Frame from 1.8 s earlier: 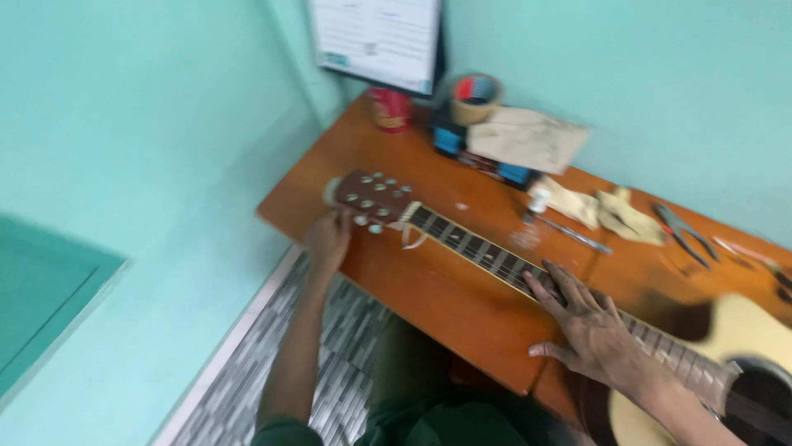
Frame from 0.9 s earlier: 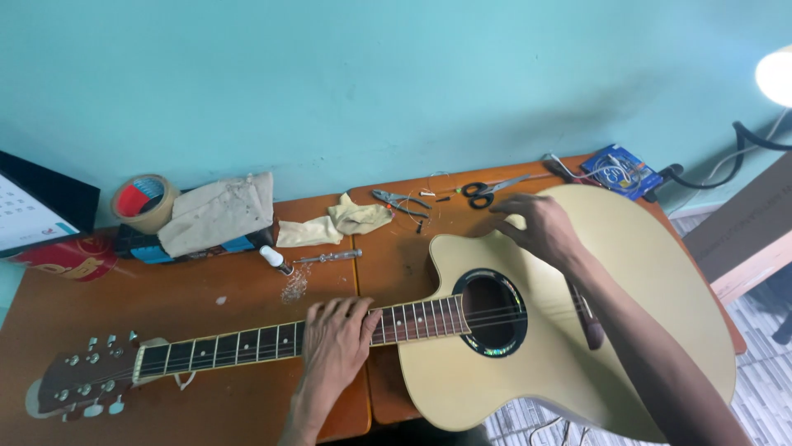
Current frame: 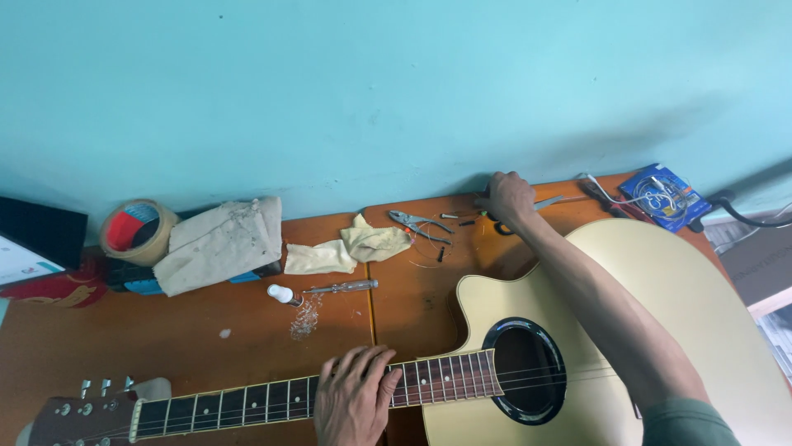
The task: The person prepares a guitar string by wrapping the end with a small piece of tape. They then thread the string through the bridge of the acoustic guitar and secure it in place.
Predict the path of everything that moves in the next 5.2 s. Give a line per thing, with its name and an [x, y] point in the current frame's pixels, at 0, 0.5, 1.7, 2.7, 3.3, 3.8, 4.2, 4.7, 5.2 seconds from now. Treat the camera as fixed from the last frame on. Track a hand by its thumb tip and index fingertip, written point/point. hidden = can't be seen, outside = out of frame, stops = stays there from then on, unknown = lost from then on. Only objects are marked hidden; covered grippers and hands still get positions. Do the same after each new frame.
coiled guitar string with green tag: hidden hidden hidden [430, 322] [385, 304] [420, 318] [432, 332] [439, 333] [448, 356]
coiled guitar string with pink tag: hidden hidden hidden hidden [451, 240] [442, 246] [456, 320] [457, 332] [463, 347]
left hand: [401, 371]/[391, 350] [401, 370]/[391, 352] [404, 371]/[392, 353] [403, 327]/[424, 326] [376, 319]/[396, 315] [389, 299]/[406, 279] [407, 295]/[430, 292] [417, 294]/[442, 293] [427, 317]/[451, 327]
right hand: [473, 204]/[497, 194] [449, 215]/[446, 216] [475, 198]/[487, 201] [470, 251]/[471, 237] [449, 223]/[451, 219] [458, 227]/[448, 226] [450, 280]/[450, 287] [452, 296]/[450, 305] [464, 308]/[456, 308]

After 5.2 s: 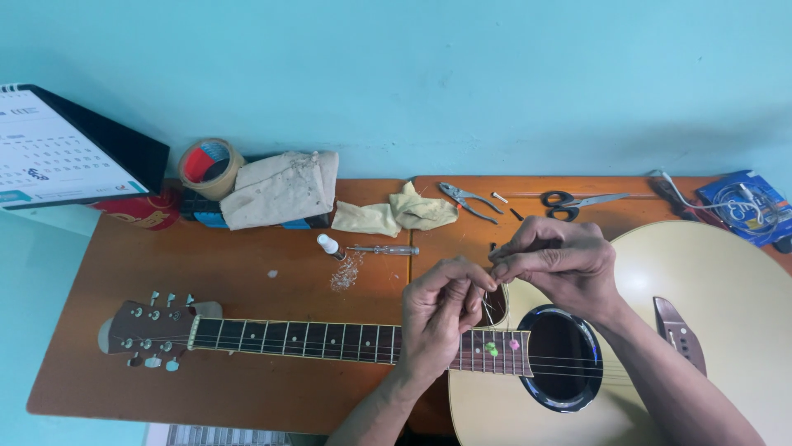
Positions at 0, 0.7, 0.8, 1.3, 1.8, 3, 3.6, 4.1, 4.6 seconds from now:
coiled guitar string with green tag: [485, 315] [491, 334] [494, 334] [458, 248] [466, 253] [457, 256] stops
coiled guitar string with pink tag: [501, 310] [509, 329] [509, 329] [489, 260] [499, 277] [489, 287] [486, 290] [479, 287] [477, 278]
left hand: [469, 274]/[492, 288] [482, 292]/[498, 313] [477, 289]/[499, 307] [433, 264]/[446, 237] [486, 297]/[505, 290] [481, 303]/[492, 286] [477, 302]/[471, 259] [469, 297]/[455, 248] [475, 290]/[454, 243]
right hand: [508, 272]/[500, 272] [510, 299]/[501, 292] [510, 292]/[499, 287] [512, 247]/[510, 239] [527, 237]/[518, 240] [509, 288]/[497, 267] [485, 294]/[484, 273] [483, 293]/[498, 242] [486, 284]/[494, 245]

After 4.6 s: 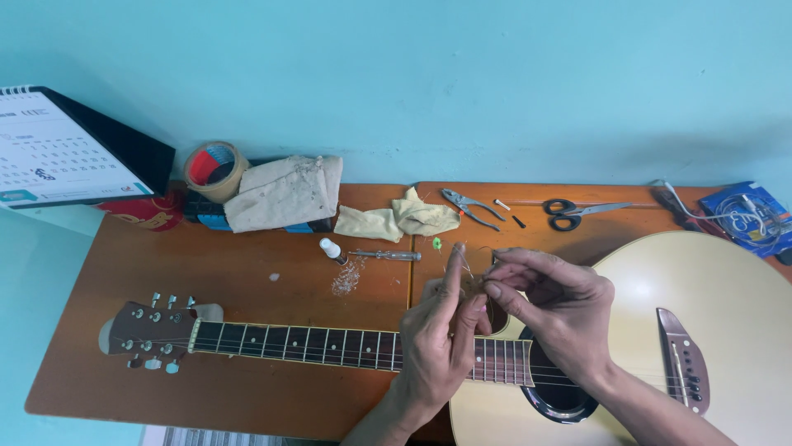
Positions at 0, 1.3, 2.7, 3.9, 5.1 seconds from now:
coiled guitar string with green tag: [458, 268] [459, 271] [470, 273] [442, 278] [369, 269]
coiled guitar string with pink tag: [483, 287] [479, 289] [485, 290] [458, 298] [453, 200]
left hand: [480, 300]/[460, 252] [473, 290]/[463, 260] [463, 279]/[471, 259] [458, 302]/[463, 287] [386, 288]/[391, 279]
right hand: [491, 293]/[500, 255] [487, 291]/[492, 263] [485, 282]/[485, 249] [460, 297]/[454, 296] [443, 188]/[448, 161]

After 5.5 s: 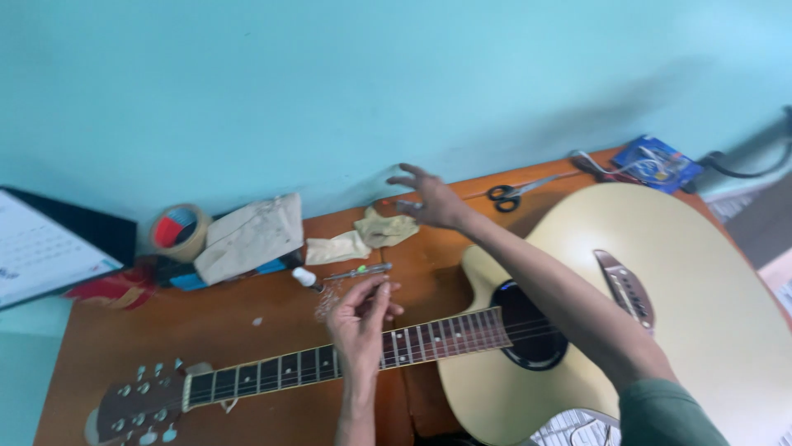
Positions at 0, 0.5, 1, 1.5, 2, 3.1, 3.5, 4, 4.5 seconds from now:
coiled guitar string with pink tag: [406, 213] [442, 244] [495, 290] [476, 285] [438, 261] [499, 274] [492, 403] outside outside
left hand: [388, 290]/[387, 278] [465, 282]/[459, 266] [469, 262]/[468, 251] [436, 252]/[440, 248] [391, 236]/[393, 225] [456, 234]/[467, 228] [438, 386]/[459, 377] outside outside
right hand: [395, 207]/[387, 182] [479, 289]/[460, 259] [492, 275]/[488, 268] [467, 253]/[470, 248] [437, 228]/[433, 222] [500, 244]/[493, 244] [499, 366]/[494, 364] outside outside

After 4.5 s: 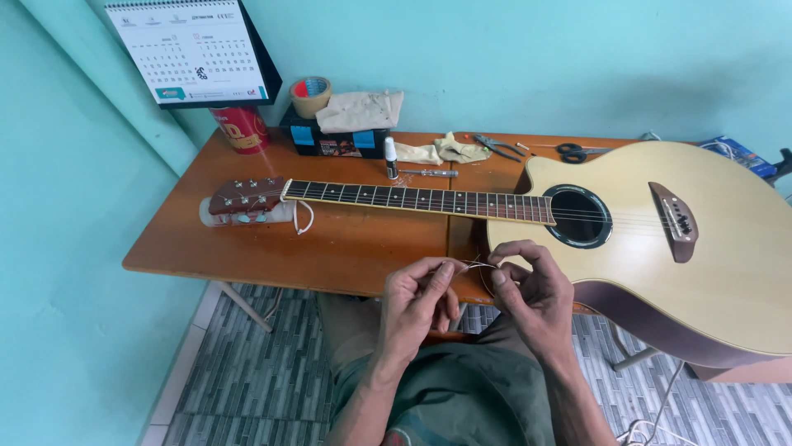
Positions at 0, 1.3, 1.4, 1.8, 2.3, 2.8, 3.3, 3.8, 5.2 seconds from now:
coiled guitar string with pink tag: [476, 285] [479, 306] [480, 308] [478, 304] [480, 301] [485, 303] [485, 302] [485, 303] [487, 280]
left hand: [451, 268]/[467, 270] [463, 279]/[475, 284] [476, 292]/[476, 284] [460, 277]/[470, 278] [451, 274]/[461, 276] [470, 280]/[479, 281] [467, 279]/[477, 279] [454, 275]/[477, 275] [451, 266]/[471, 293]
right hand: [497, 272]/[497, 257] [494, 281]/[481, 278] [498, 282]/[486, 278] [500, 285]/[504, 282] [499, 280]/[512, 285] [513, 278]/[522, 280] [495, 288]/[516, 288] [500, 309]/[494, 311] [509, 270]/[491, 265]

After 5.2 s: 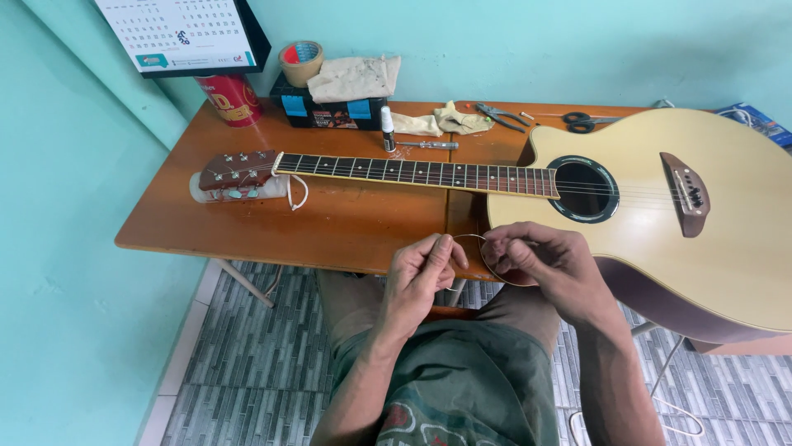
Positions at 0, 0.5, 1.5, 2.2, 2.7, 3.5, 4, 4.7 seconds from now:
coiled guitar string with pink tag: [485, 254] [478, 250] [491, 258] [502, 260] [483, 255] [502, 264] [488, 254] [496, 266]
left hand: [447, 240]/[468, 267] [444, 236]/[466, 265] [471, 240]/[487, 268] [479, 250]/[494, 261] [458, 245]/[471, 243] [472, 259]/[491, 266] [463, 252]/[481, 260] [470, 254]/[487, 266]
right hand: [508, 243]/[489, 238] [512, 255]/[486, 248] [494, 277]/[491, 269] [507, 243]/[503, 233] [491, 276]/[500, 261] [521, 242]/[515, 234] [489, 271]/[477, 253] [497, 263]/[488, 253]

